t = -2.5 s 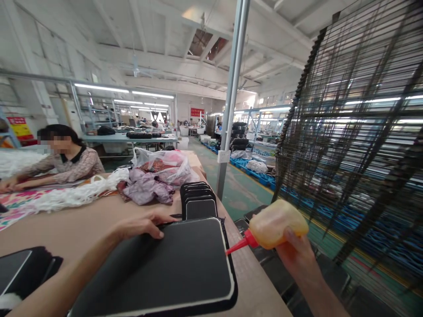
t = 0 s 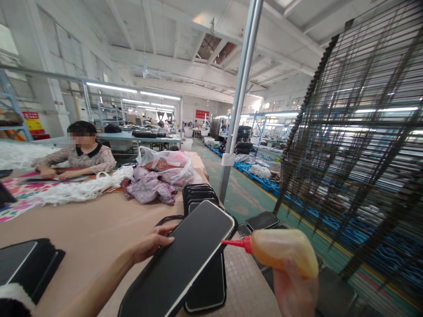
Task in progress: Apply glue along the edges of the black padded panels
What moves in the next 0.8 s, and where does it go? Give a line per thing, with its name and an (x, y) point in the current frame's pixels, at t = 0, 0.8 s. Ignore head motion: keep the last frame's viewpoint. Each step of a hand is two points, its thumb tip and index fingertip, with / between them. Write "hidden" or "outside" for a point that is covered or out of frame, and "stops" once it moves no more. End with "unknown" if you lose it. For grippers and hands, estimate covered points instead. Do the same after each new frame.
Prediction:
yellow glue bottle with red nozzle: (282, 251) (271, 256)
right hand: (286, 252)/(295, 238) (275, 259)/(283, 241)

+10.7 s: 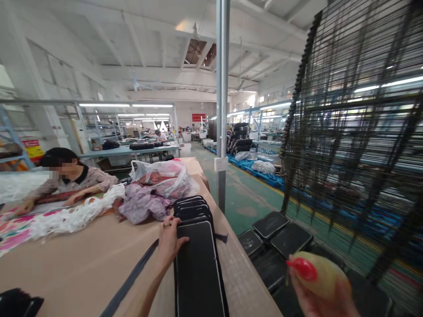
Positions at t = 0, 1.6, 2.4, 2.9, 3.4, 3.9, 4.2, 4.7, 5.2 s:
yellow glue bottle with red nozzle: (319, 276) (253, 284) (272, 296) (309, 237) (284, 268) (292, 265) (293, 270) (291, 278) (296, 294)
black padded panel with white edging: (198, 271) (186, 224) stops
black padded panel with white edging and smudge: hidden (198, 296) (197, 296) (158, 309) outside outside outside outside outside
left hand: (182, 236)/(179, 223) (178, 255)/(169, 250) (178, 254)/(178, 253) (206, 275)/(211, 275) outside outside (209, 296)/(219, 298) (207, 285)/(213, 287) (204, 271)/(210, 274)
right hand: (333, 271)/(310, 262) (256, 278)/(250, 275) (285, 282)/(274, 280) (335, 239)/(304, 212) (308, 274)/(275, 224) (313, 277)/(286, 229) (311, 281)/(292, 239) (310, 289)/(288, 243) (316, 310)/(283, 253)

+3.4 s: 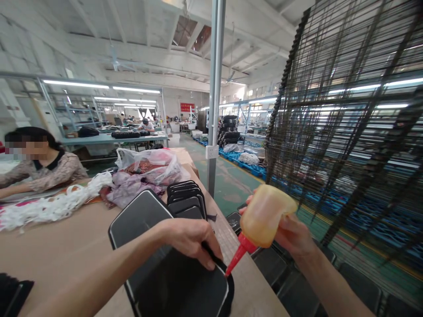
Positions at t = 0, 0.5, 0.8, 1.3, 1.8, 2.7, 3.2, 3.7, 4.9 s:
yellow glue bottle with red nozzle: (265, 217) (270, 217) (271, 220) (269, 226) (272, 234) (280, 237) (282, 240) (274, 234) (265, 234)
black padded panel with white edging and smudge: (175, 277) (170, 281) (166, 277) (161, 279) (158, 279) (159, 272) (168, 267) (176, 263) (180, 264)
left hand: (215, 276)/(229, 277) (214, 258)/(219, 260) (209, 244)/(215, 248) (207, 238)/(210, 241) (203, 231)/(207, 234) (194, 220)/(197, 223) (190, 214)/(191, 216) (190, 211)/(186, 215) (191, 212)/(185, 216)
right hand: (281, 215)/(260, 189) (284, 219)/(267, 194) (282, 223)/(271, 201) (281, 228)/(268, 205) (284, 238)/(264, 211) (287, 241)/(284, 217) (287, 245)/(286, 226) (276, 236)/(283, 222) (270, 235)/(273, 221)

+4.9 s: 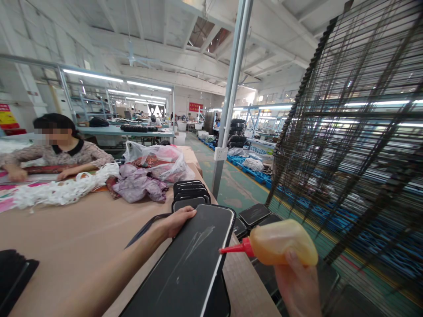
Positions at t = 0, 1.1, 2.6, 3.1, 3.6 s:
yellow glue bottle with red nozzle: (281, 243) (281, 252) hidden (276, 263) hidden
black padded panel with white edging and smudge: (186, 262) (186, 263) (180, 258) (176, 250) (175, 240)
left hand: (201, 212)/(194, 215) (201, 206)/(194, 211) (184, 197)/(185, 199) (173, 197)/(176, 198) (159, 198)/(164, 197)
right hand: (288, 245)/(289, 230) (287, 257)/(285, 236) unknown

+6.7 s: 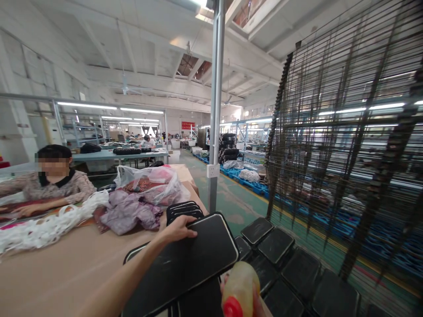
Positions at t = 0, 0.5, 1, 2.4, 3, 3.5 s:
yellow glue bottle with red nozzle: (264, 261) (287, 245) (286, 252) (299, 279) (312, 280) (296, 283)
black padded panel with white edging and smudge: (182, 264) (163, 300) (155, 314) (163, 301) outside outside
left hand: (196, 236)/(201, 229) (181, 271)/(200, 248) (178, 276)/(198, 253) (176, 265)/(192, 245) (190, 279)/(198, 254) (181, 291)/(189, 263)

